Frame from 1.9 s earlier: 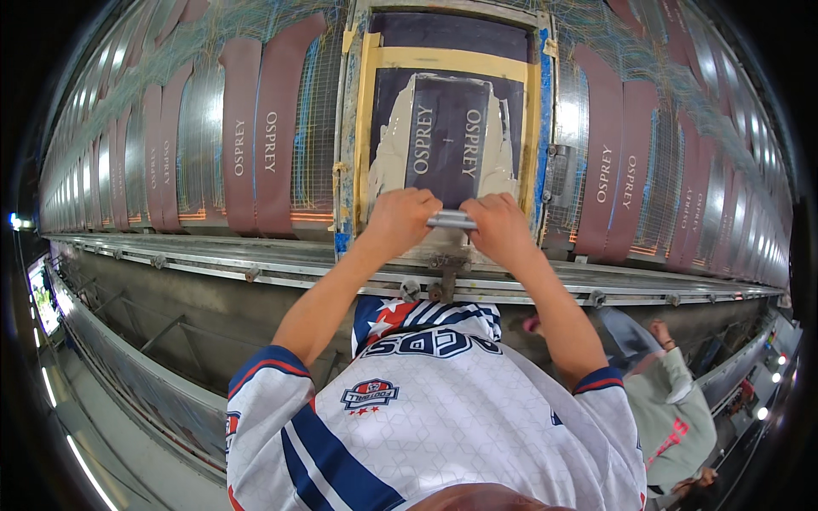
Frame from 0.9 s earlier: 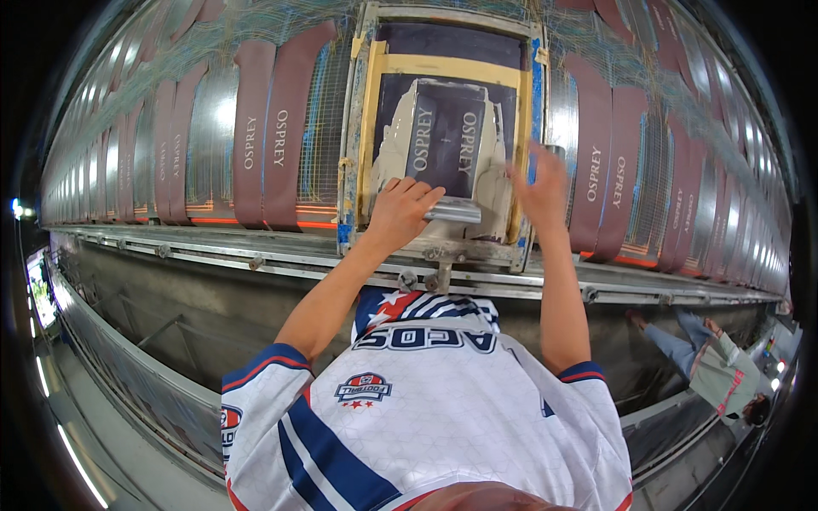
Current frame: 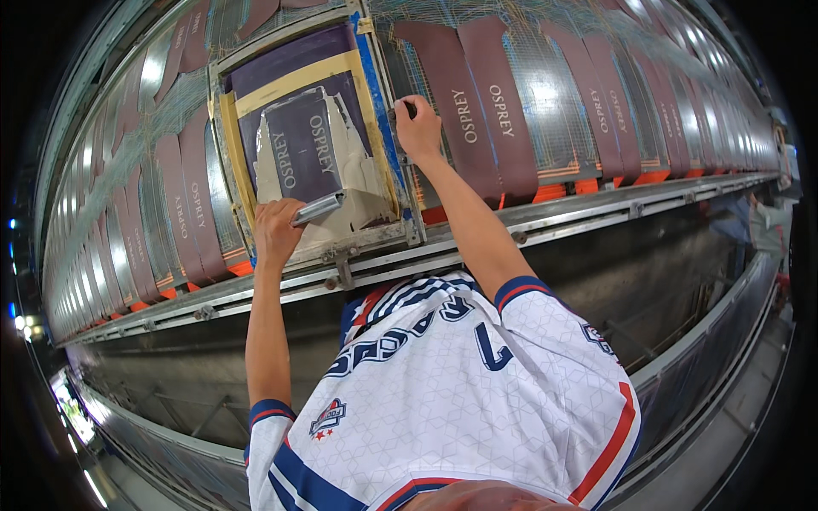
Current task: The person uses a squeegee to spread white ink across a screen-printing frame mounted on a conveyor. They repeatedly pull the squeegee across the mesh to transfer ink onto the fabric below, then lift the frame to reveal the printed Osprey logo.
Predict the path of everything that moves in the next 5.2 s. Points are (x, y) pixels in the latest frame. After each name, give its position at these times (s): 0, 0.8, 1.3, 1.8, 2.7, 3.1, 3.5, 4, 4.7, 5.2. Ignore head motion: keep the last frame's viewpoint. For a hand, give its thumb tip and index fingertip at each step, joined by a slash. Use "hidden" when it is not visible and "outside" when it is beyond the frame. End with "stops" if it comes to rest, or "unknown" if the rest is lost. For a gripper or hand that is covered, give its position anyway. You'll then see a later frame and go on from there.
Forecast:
metal-handled squeegee: (314, 210) (316, 176) (302, 106) (328, 222) (326, 207) (316, 142) (312, 107) (333, 214) (249, 236) (222, 280)
taped screen-printing frame: (311, 143) (318, 153) (314, 150) (314, 150) (314, 150) (314, 150) (314, 150) (314, 150) (246, 171) (219, 196)
left hand: (302, 219)/(300, 210) (296, 184)/(297, 171) (292, 117)/(289, 111) (312, 232)/(312, 221) (310, 209)/(310, 201) (299, 152)/(300, 148) (299, 120)/(297, 116) (316, 223)/(314, 214) (238, 241)/(235, 233) (211, 285)/(210, 276)
right hand: (399, 104)/(401, 105) (403, 119)/(410, 113) (312, 114)/(317, 99) (342, 220)/(339, 212) (343, 200)/(337, 192) (334, 146)/(332, 135) (327, 110)/(327, 102) (362, 163)/(368, 143) (310, 129)/(322, 128) (259, 151)/(271, 154)

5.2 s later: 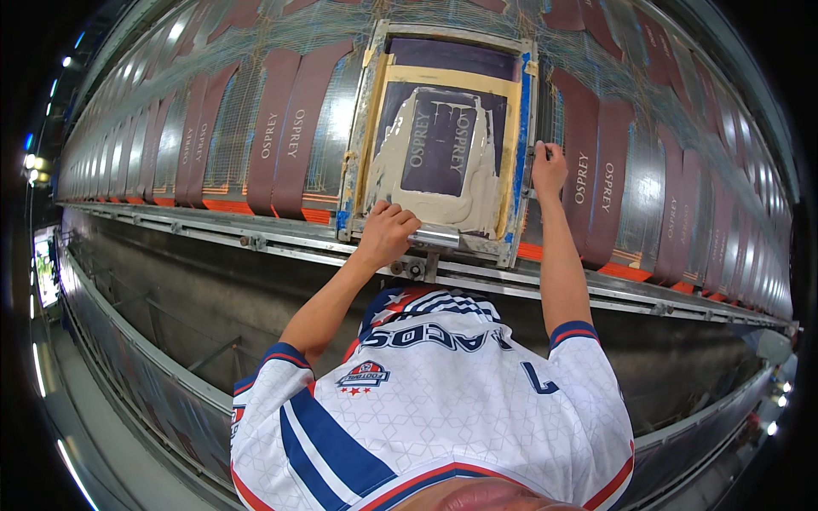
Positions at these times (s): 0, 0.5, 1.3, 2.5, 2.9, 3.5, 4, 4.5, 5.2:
metal-handled squeegee: (429, 238) (454, 108) (446, 165) (456, 96) (438, 209) (438, 206) (280, 196) (293, 164) (299, 134)
taped screen-printing frame: (441, 143) (442, 138) (442, 138) (442, 138) (442, 138) (446, 139) (300, 125) (310, 130) (294, 125)
left hand: (403, 236)/(415, 226) (434, 115)/(436, 104) (428, 166)/(429, 158) (442, 101)/(439, 96) (417, 204)/(425, 196) (404, 206)/(413, 196) (267, 202)/(267, 193) (274, 169)/(279, 162) (287, 139)/(288, 130)
right hand: (540, 141)/(541, 149) (512, 114)/(518, 109) (463, 177)/(463, 163) (470, 108)/(473, 100) (451, 213)/(456, 195) (543, 137)/(545, 146) (374, 111)/(385, 117) (390, 121)/(400, 125) (310, 141)/(313, 130)

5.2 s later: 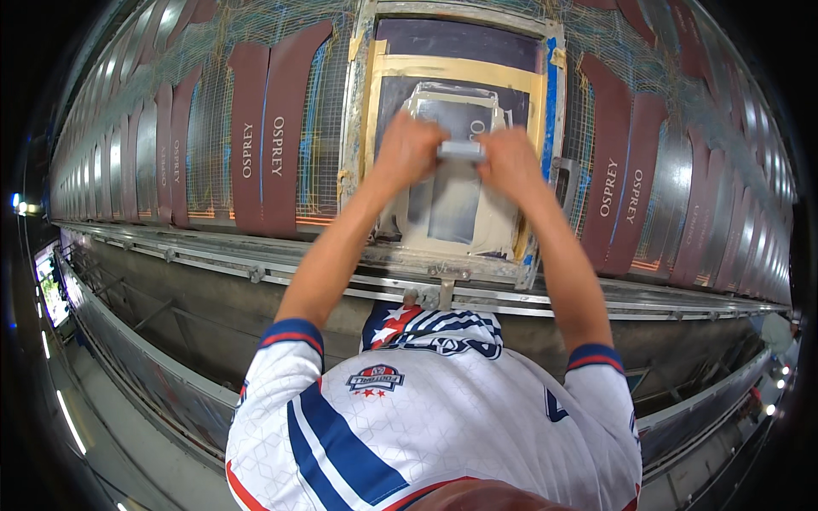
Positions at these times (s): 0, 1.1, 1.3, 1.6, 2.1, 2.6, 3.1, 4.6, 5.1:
metal-handled squeegee: (459, 152) (465, 181) (473, 95) (470, 104) (455, 228) (370, 217) (265, 209) (233, 224) (271, 210)
taped screen-printing frame: (454, 141) (454, 141) (454, 141) (454, 141) (452, 142) (377, 125) (274, 136) (301, 113) (284, 144)
left hand: (437, 155)/(442, 144) (442, 184)/(443, 174) (455, 113)/(452, 98) (453, 123)/(448, 109) (429, 231)/(437, 220) (346, 223)/(353, 206) (254, 214)/(256, 201) (231, 224)/(231, 210) (254, 224)/(257, 208)
right hand: (476, 163)/(480, 150) (482, 194)/(483, 178) (488, 116)/(490, 104) (486, 126)/(488, 115) (558, 151)/(573, 146) (502, 127)/(506, 132) (362, 122)/(375, 124) (330, 134)/(347, 127) (362, 126)/(376, 121)

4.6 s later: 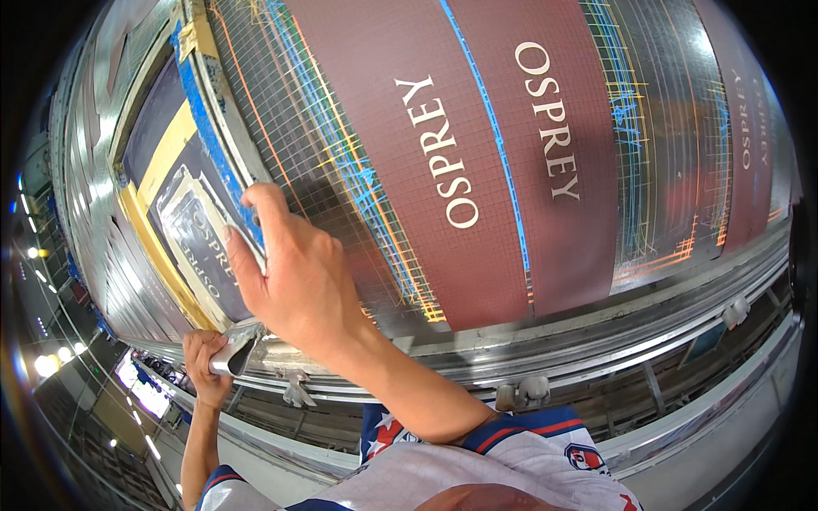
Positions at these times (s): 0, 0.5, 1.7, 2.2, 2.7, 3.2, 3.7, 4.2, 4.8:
metal-handled squeegee: (233, 354) (262, 325) (179, 181) (265, 308) (207, 208) (207, 215) (243, 265) (281, 309) (196, 323)
taped screen-printing frame: (192, 211) (231, 232) (229, 221) (229, 221) (229, 221) (229, 221) (229, 221) (278, 173) (184, 241)
left hand: (232, 353)/(222, 340) (255, 342)/(244, 331) (186, 201)/(176, 191) (257, 313)/(243, 304) (208, 232)/(196, 223) (205, 235)/(195, 226) (235, 273)/(224, 268) (275, 314)/(264, 308) (198, 327)/(188, 323)
right hand: (233, 230)/(255, 197) (288, 171)/(313, 144) (187, 190)/(192, 162) (285, 305)/(268, 294) (234, 215)/(222, 201) (230, 218)/(219, 203) (259, 267)/(246, 247) (347, 105)/(391, 91) (189, 221)/(207, 206)

